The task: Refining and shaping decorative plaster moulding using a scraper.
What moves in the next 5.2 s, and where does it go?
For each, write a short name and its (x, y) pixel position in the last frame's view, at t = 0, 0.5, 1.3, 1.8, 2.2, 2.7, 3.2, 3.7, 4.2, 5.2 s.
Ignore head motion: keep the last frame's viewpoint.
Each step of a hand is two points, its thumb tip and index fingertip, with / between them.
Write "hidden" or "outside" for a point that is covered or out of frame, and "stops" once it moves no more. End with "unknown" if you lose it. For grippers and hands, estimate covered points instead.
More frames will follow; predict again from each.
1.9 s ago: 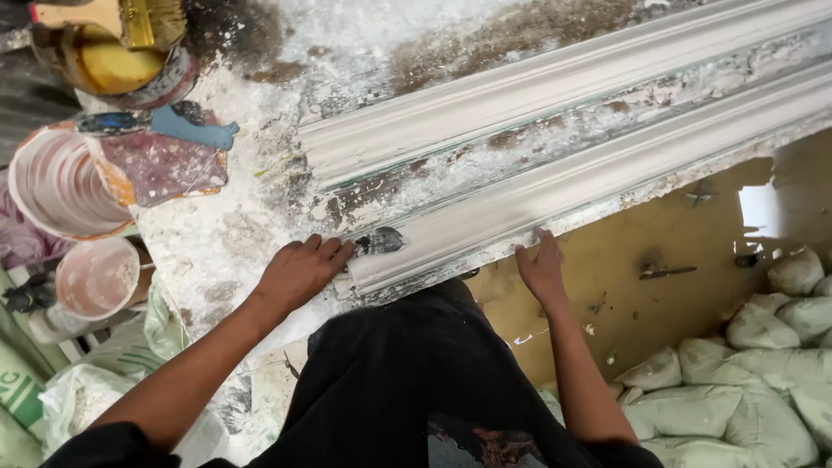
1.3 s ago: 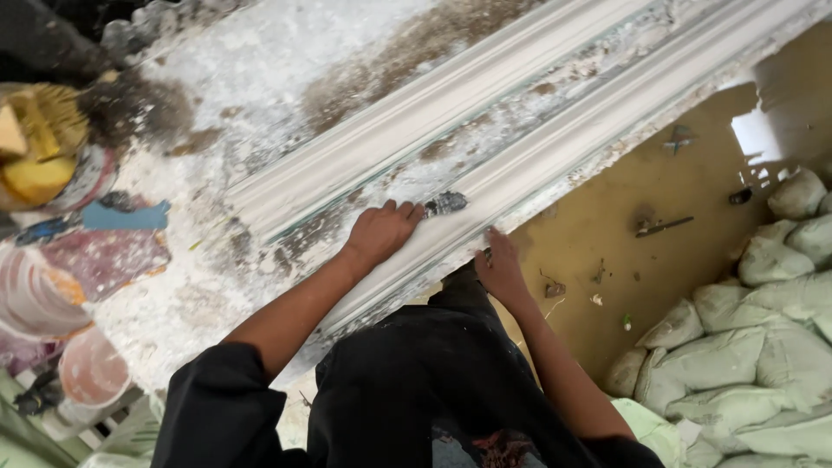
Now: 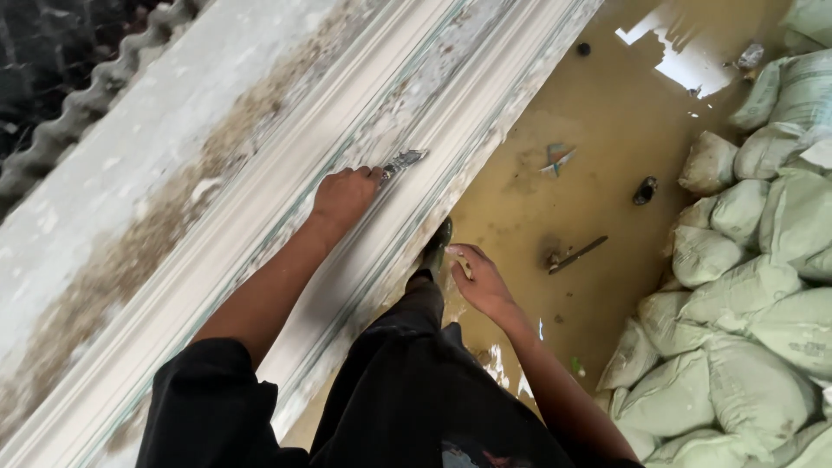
metal scraper with purple and yellow handle: (391, 170) (472, 54) outside outside outside outside outside outside outside outside
left hand: (366, 188)/(372, 176) (451, 73)/(454, 61) outside outside outside outside outside outside outside outside
right hand: (455, 267)/(451, 250) (506, 142)/(500, 134) (601, 35)/(594, 35) outside outside outside outside outside outside outside

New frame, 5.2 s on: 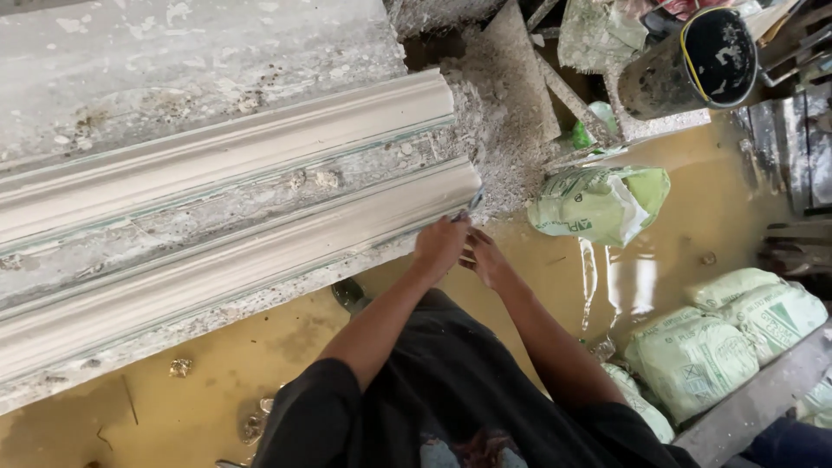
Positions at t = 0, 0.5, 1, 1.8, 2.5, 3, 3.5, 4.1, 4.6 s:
metal scraper with purple and yellow handle: (465, 213) (432, 230) (484, 241) (498, 220) (441, 236) (433, 231) (410, 239) (396, 238) (387, 242)
left hand: (463, 228)/(460, 226) (433, 258)/(414, 234) (503, 249)/(488, 248) (518, 206)/(496, 221) (458, 225)/(437, 240) (454, 218)/(431, 232) (435, 224)/(408, 246) (418, 225)/(393, 242) (412, 230)/(386, 246)
right hand: (465, 236)/(460, 229) (501, 221)/(490, 214) (519, 187)/(499, 168) (507, 209)/(481, 169) (511, 210)/(478, 165) (505, 207)/(468, 163) (449, 218)/(407, 181) (444, 217)/(401, 181) (441, 224)/(398, 182)

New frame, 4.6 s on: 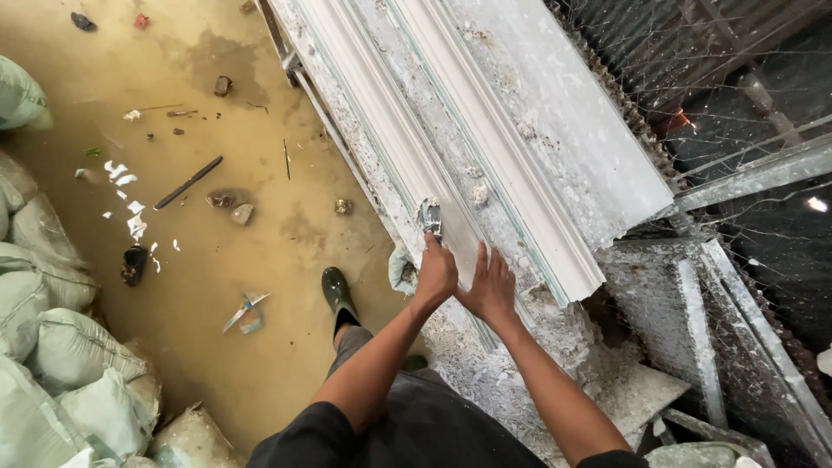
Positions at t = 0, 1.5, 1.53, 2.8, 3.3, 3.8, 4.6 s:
metal scraper with purple and yellow handle: (433, 231) (415, 150) (415, 147) outside outside outside outside
left hand: (446, 251)/(428, 235) (427, 164)/(411, 154) (425, 160)/(410, 151) outside outside outside outside
right hand: (450, 289)/(485, 241) (421, 201)/(455, 154) (420, 197)/(454, 150) outside outside outside outside

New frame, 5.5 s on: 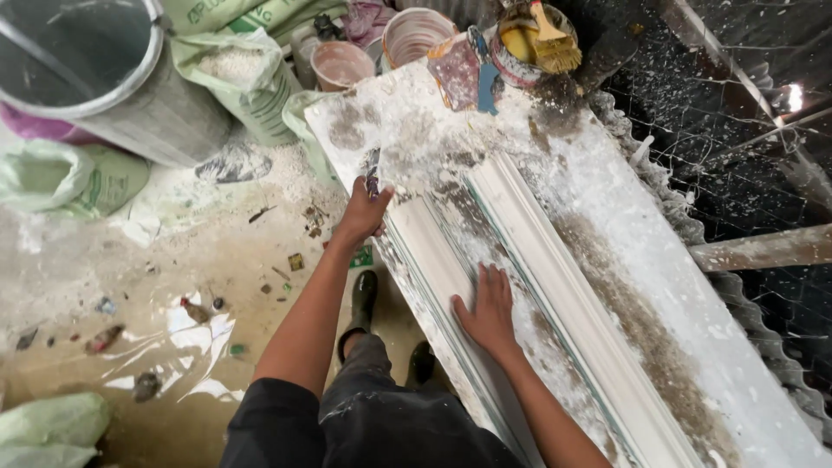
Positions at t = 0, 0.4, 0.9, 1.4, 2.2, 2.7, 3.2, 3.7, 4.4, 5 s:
metal scraper with purple and yellow handle: (372, 182) (351, 104) (360, 120) (341, 108) (526, 219) (570, 261) (559, 226) (559, 218) (572, 174) (564, 189)
left hand: (390, 188)/(375, 183) (355, 110)/(359, 112) (366, 129)/(371, 136) (344, 132)/(342, 109) (510, 238)/(517, 225) (569, 274)/(574, 263) (527, 216)/(546, 203) (525, 215)/(539, 206) (546, 173)/(541, 187) (548, 187)/(552, 178)
right hand: (454, 299)/(484, 264) (441, 257)/(468, 232) (449, 245)/(480, 228) (481, 288)/(513, 304) (532, 329)/(539, 339) (549, 308)/(569, 286) (561, 242)/(566, 232) (567, 232)/(569, 225) (571, 187)/(565, 204) (581, 393)/(584, 396)

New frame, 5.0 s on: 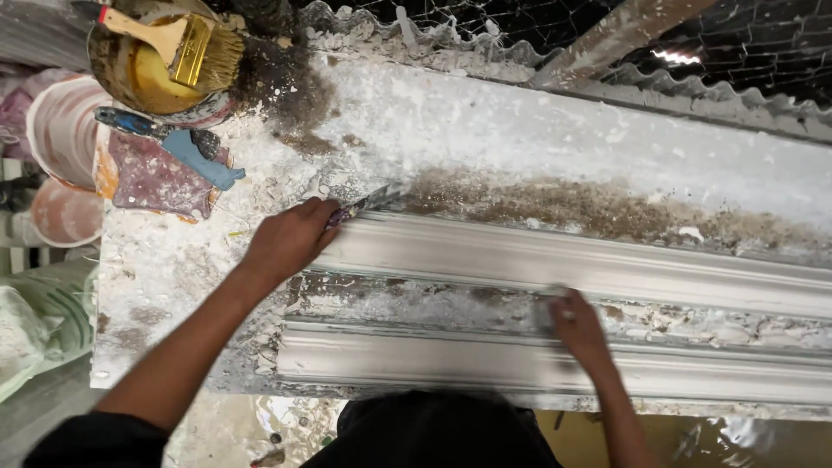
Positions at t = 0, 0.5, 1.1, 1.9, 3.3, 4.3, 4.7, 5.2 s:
metal scraper with purple and yellow handle: (355, 208) (340, 214) (382, 218) (475, 219) outside outside outside outside
left hand: (340, 230)/(334, 210) (294, 207)/(325, 197) (341, 210)/(374, 206) (442, 207)/(460, 205) outside outside outside outside
right hand: (550, 304)/(554, 292) (596, 315)/(638, 306) (583, 309)/(584, 295) (605, 347)/(608, 337) outside outside outside outside

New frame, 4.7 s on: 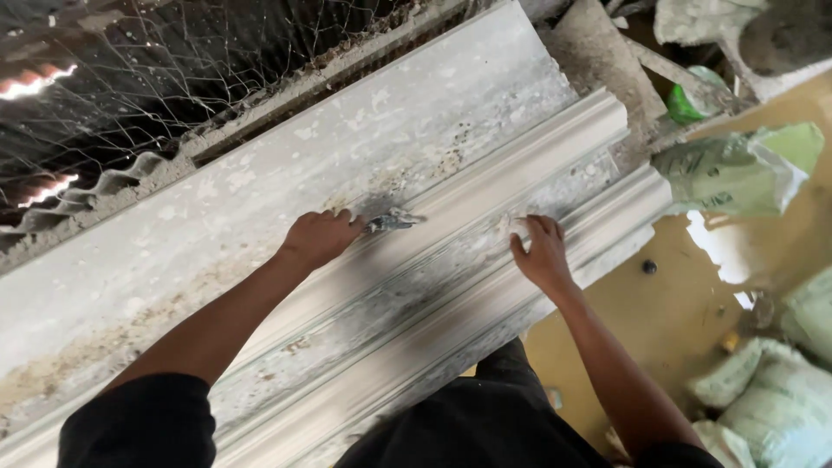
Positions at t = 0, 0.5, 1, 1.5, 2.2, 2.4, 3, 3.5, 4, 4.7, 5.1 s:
metal scraper with purple and yellow handle: (377, 225) (566, 136) (535, 93) (508, 88) (516, 64) (516, 91) (523, 88) (529, 84) (474, 111) (386, 461) outside
left hand: (342, 233)/(360, 217) (545, 141)/(543, 136) (542, 88)/(509, 71) (501, 103)/(479, 96) (497, 95)/(493, 96) (508, 95)/(498, 101) (540, 109)/(531, 110) (507, 102)/(507, 94) (461, 136)/(458, 121) outside outside
right hand: (514, 237)/(521, 219) (596, 216)/(602, 199) (594, 218)/(595, 202) (594, 216)/(593, 202) (599, 216)/(597, 202) (600, 217)/(597, 203) (599, 211)/(596, 199) (598, 210)/(593, 197) (600, 203)/(596, 191) (445, 363)/(438, 355) outside

